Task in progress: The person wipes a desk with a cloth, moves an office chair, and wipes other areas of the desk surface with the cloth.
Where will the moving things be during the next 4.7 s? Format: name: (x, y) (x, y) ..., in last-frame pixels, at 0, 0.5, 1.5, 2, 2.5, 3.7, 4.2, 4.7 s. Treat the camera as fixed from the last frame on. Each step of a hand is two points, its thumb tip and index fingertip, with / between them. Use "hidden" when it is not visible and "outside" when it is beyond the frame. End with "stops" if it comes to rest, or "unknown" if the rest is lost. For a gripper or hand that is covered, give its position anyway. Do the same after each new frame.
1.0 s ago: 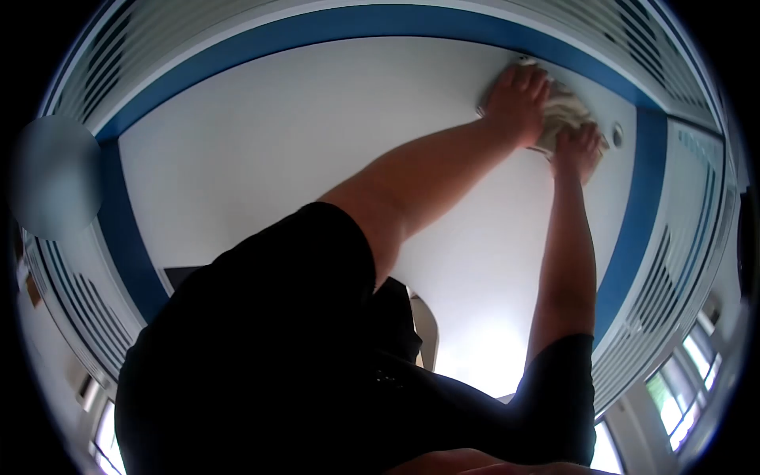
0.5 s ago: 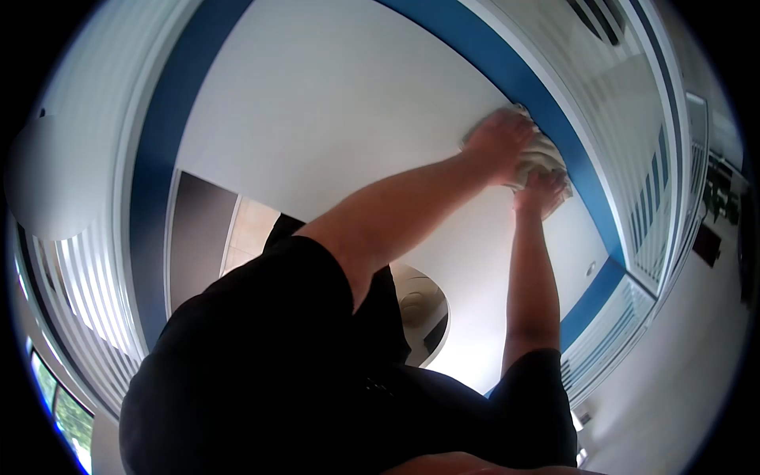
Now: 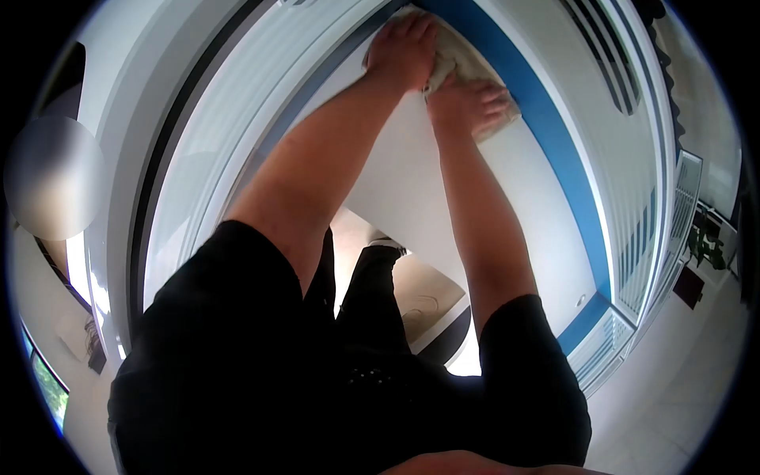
beige cleaning cloth: (449, 69) (472, 94) (507, 313) (528, 309) (549, 297) (573, 286) (554, 240) (472, 151)
left hand: (438, 58)/(433, 23) (431, 60)/(429, 26) (504, 308)/(523, 294) (528, 305)/(547, 290) (551, 292)/(569, 282) (575, 285)/(585, 278) (549, 239)/(559, 225) (453, 157)/(459, 121)
right hand: (449, 77)/(496, 84) (459, 70)/(503, 73) (499, 321)/(518, 321) (519, 313)/(535, 321) (541, 303)/(552, 312) (564, 288)/(571, 300) (541, 239)/(551, 251) (486, 164)/(514, 156)

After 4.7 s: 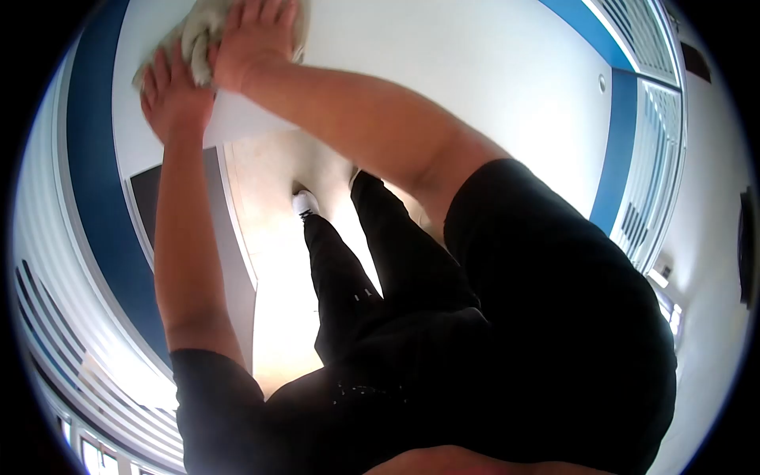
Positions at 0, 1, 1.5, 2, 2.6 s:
beige cleaning cloth: (209, 36) (538, 137) (543, 140) (545, 142) (564, 178)
left hand: (206, 58)/(175, 38) (534, 142)/(550, 122) (530, 144)/(548, 122) (529, 138)/(551, 121) (539, 164)/(566, 157)
right hand: (221, 28)/outside (533, 161)/(544, 147) (536, 160)/(548, 147) (536, 161)/(553, 152) (559, 202)/(567, 194)

